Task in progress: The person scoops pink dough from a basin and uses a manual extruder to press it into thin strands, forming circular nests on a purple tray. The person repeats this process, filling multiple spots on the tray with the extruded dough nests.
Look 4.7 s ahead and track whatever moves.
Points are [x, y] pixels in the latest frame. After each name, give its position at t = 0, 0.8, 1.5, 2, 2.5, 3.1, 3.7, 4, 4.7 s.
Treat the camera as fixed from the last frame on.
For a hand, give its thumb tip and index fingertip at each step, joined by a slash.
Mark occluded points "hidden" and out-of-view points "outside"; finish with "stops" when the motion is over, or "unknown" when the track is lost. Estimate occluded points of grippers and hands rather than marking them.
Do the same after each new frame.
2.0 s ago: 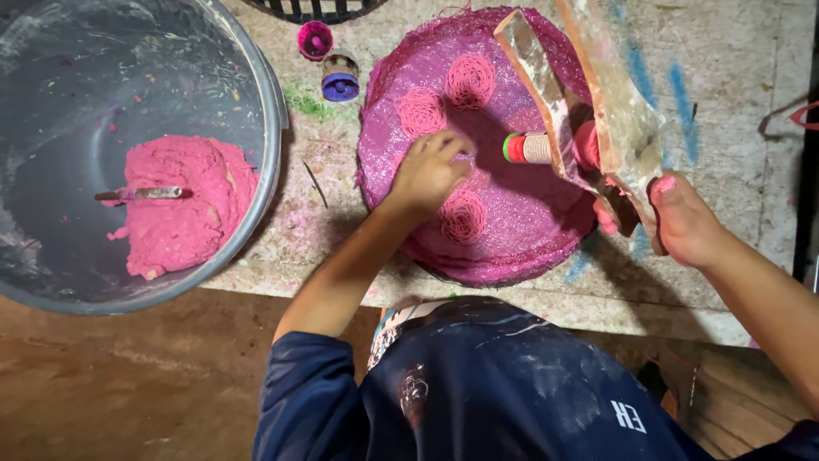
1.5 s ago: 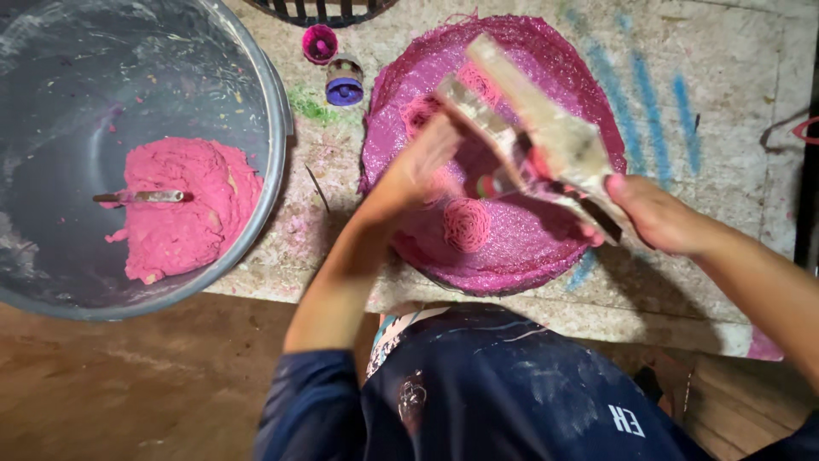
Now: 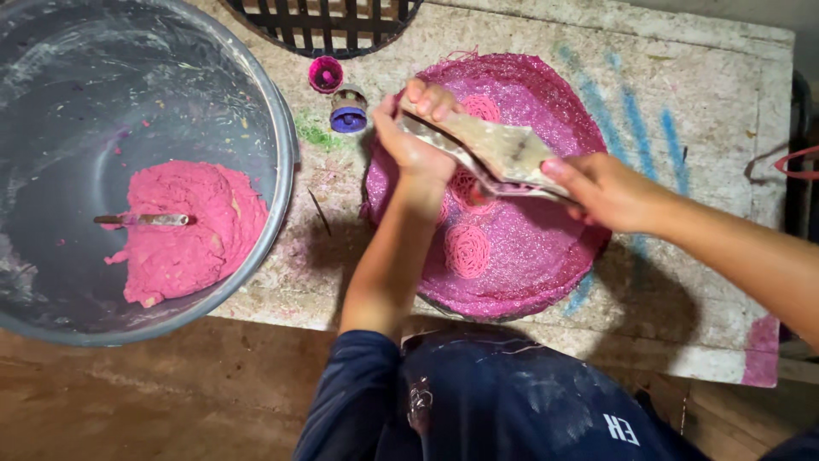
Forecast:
wooden hand dough press: [499, 156] [520, 107] [518, 127] [523, 128] [538, 123] [561, 102] [615, 93] [660, 120] outside
left hand: [390, 92]/[414, 102] [448, 182]/[453, 151] [440, 52]/[453, 73] [441, 50]/[449, 73] [459, 51]/[463, 73] [473, 85]/[510, 103] [490, 173]/[496, 140] [511, 185]/[528, 125] [207, 456]/[233, 400]
right hand: [546, 163]/[559, 203] [572, 131]/[557, 150] [568, 137]/[561, 148] [575, 131]/[588, 172] [587, 131]/[602, 171] [612, 116]/[605, 141] [665, 136]/[638, 167] [694, 191]/[664, 199] outside

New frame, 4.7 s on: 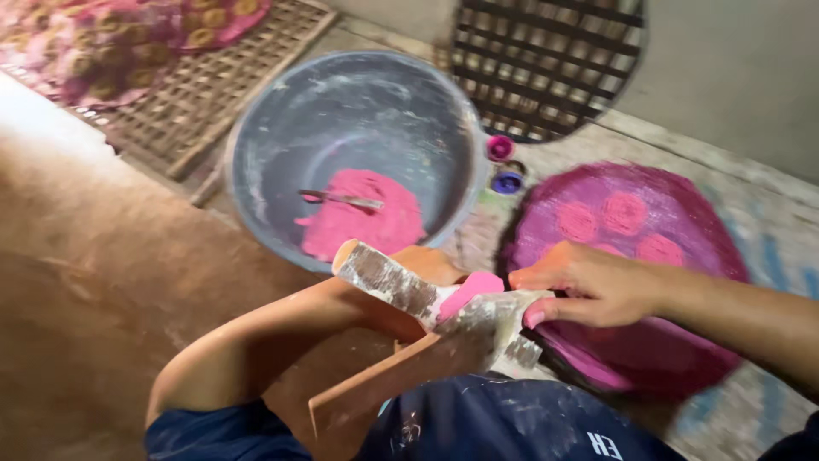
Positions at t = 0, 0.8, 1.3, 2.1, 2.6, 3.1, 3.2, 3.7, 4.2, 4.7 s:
wooden hand dough press: [463, 323] [283, 168] [258, 189] [228, 152] [267, 157] [234, 138] [238, 136] [241, 139] [235, 150] [298, 181]
narrow metal spatula: [342, 200] [342, 200] [420, 203] [368, 156] [380, 172] [377, 177] [368, 191] [353, 216] [375, 188] [353, 202]
left hand: [447, 326]/[476, 297] [285, 208]/[298, 198] [252, 230]/[261, 203] [246, 194]/[254, 184] [278, 199]/[285, 192] [259, 158]/[230, 131] [259, 154]/[234, 131] [263, 160]/[239, 129] [258, 159]/[195, 108] [309, 207]/[303, 168]
right hand: [527, 323]/[524, 312] [354, 166]/[339, 145] [413, 204]/[414, 210] [346, 165]/[326, 138] [349, 182]/[343, 173] [368, 191]/[360, 173] [343, 194]/[333, 172] [332, 213]/[318, 190] [354, 193]/[342, 177] [329, 200]/[319, 187]

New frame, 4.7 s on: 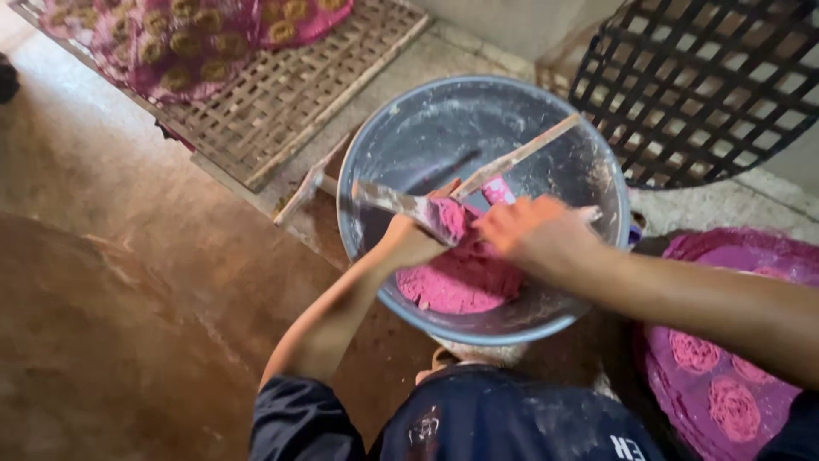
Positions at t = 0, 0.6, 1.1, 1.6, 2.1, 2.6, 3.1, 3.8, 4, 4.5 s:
wooden hand dough press: [450, 205] [425, 181] [407, 162] [375, 143] [372, 159] [378, 166] [377, 164] [450, 209] [443, 212] [413, 194]
narrow metal spatula: [479, 223] [474, 214] [492, 204] [463, 220] [464, 189] [449, 200] [435, 211] [481, 213] [469, 229] [480, 213]
left hand: [459, 233]/[457, 191] [444, 207]/[432, 173] [420, 187]/[400, 140] [395, 172]/[342, 119] [393, 174]/[356, 142] [397, 179]/[380, 155] [393, 181]/[378, 158] [460, 234]/[443, 179] [461, 235]/[448, 181] [435, 216]/[413, 167]
right hand: [509, 238]/[499, 222] [518, 260]/[492, 212] [516, 246]/[503, 215] [497, 239]/[477, 213] [482, 201]/[471, 189] [457, 242]/[464, 241] [466, 221]/[470, 220] [511, 224]/[500, 213] [514, 235]/[496, 221] [525, 230]/[502, 213]

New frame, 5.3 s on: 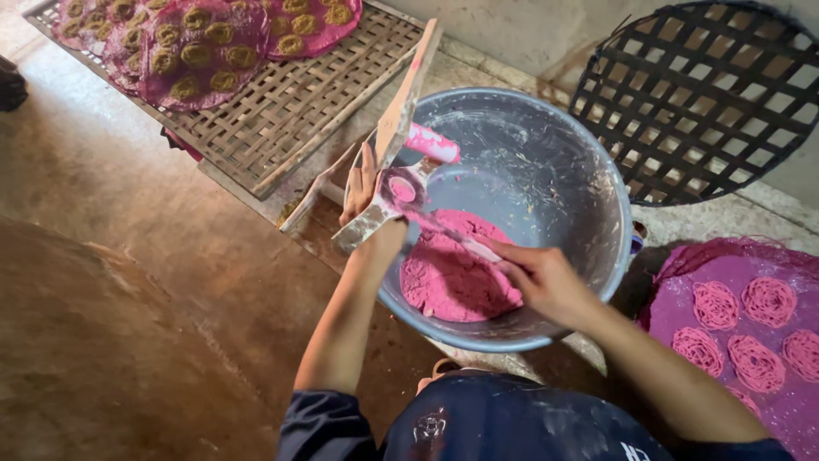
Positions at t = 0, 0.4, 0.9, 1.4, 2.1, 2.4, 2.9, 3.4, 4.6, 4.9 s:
wooden hand dough press: [399, 169] [377, 171] [581, 273] [803, 373] outside outside outside outside outside outside
narrow metal spatula: [463, 241] [451, 203] [422, 218] stops
purple mesh sheet with dough nests: [752, 353] [752, 353] [752, 353] [752, 353] [804, 326] [787, 308] outside stops
round tray stacked with magenta mesh: [750, 348] [750, 348] [750, 348] [750, 348] [806, 329] [798, 315] outside stops
left hand: [403, 190]/[386, 162] [386, 188]/[393, 142] [537, 324]/[554, 286] outside [710, 361]/[664, 315] [672, 289]/[674, 253] [780, 226]/outside [736, 219]/[768, 232] [753, 211]/[789, 223] [739, 229]/[783, 248]
right hand: [501, 257]/[482, 230] [532, 256]/[497, 212] [691, 220]/[639, 175] outside outside outside outside outside outside outside

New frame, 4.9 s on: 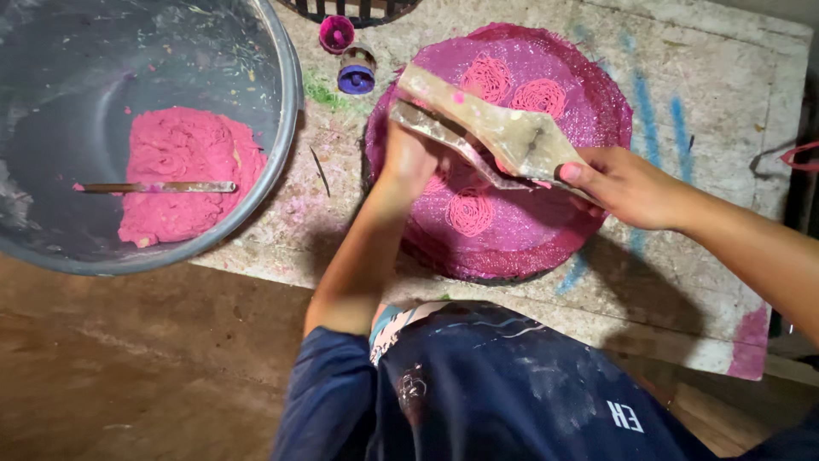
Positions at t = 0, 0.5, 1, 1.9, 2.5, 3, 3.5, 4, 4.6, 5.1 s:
wooden hand dough press: [505, 141] [547, 137] [571, 169] [577, 147] [582, 135] [659, 107] [646, 210] [676, 240] stops
purple mesh sheet with dough nests: [493, 149] [488, 140] [504, 137] [504, 137] [504, 137] [504, 137] [468, 154] [465, 157] [439, 150] [459, 139]
round tray stacked with magenta mesh: [499, 151] [499, 147] [430, 188] stops
left hand: [406, 99]/[452, 104] [443, 227]/[434, 189] [454, 86]/[483, 109] [460, 67]/[484, 86] [487, 90]/[532, 102] [471, 225]/[476, 202] [366, 191]/[357, 169] [374, 180]/[365, 163] [359, 186]/[356, 172] [391, 144]/[400, 118]
right hand: [562, 170]/[560, 189] [616, 165]/[598, 200] [620, 182]/[623, 226] [625, 164]/[610, 184] [635, 158]/[626, 177] [691, 148]/[660, 169] [634, 245]/[662, 255] [586, 174]/[599, 154] [532, 116]/[549, 94] [600, 89]/[603, 90]

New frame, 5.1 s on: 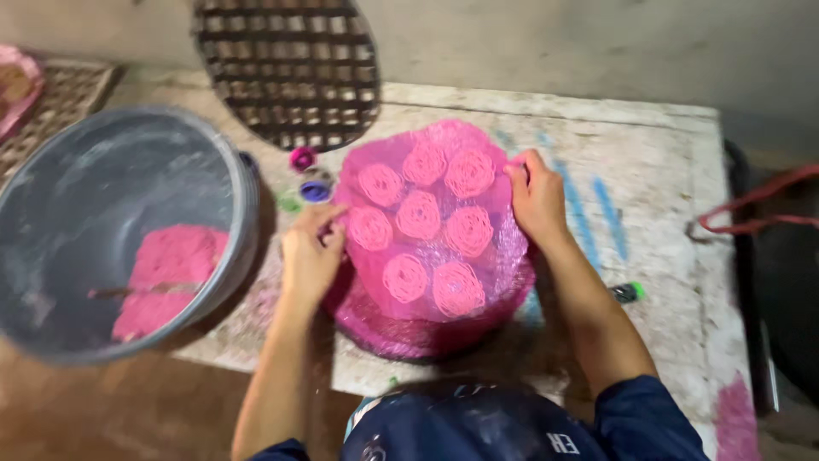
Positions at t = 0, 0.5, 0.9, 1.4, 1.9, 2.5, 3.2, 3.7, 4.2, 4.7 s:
wooden hand dough press: [612, 297] [612, 297] [612, 297] [572, 269] outside outside outside outside outside outside
narrow metal spatula: [146, 289] [146, 289] [146, 289] [146, 289] [146, 289] hidden hidden hidden [145, 369] [77, 305]
purple mesh sheet with dough nests: [425, 220] [593, 147] [599, 165] [599, 165] [599, 165] hidden hidden hidden hidden hidden
left hand: [337, 229]/[343, 209] [526, 112]/[537, 96] [441, 161]/[443, 144] [384, 296]/[389, 266] outside/[222, 421] outside/[18, 379] outside outside outside [24, 351]/outside
right hand: [510, 167]/[515, 167] [720, 128]/[728, 125] [589, 287]/[636, 257] [572, 331]/[597, 317] outside/[192, 416] [99, 331]/[78, 315] [100, 347]/[109, 325] [159, 320]/[168, 316] [141, 373]/[124, 363] [54, 315]/[58, 305]

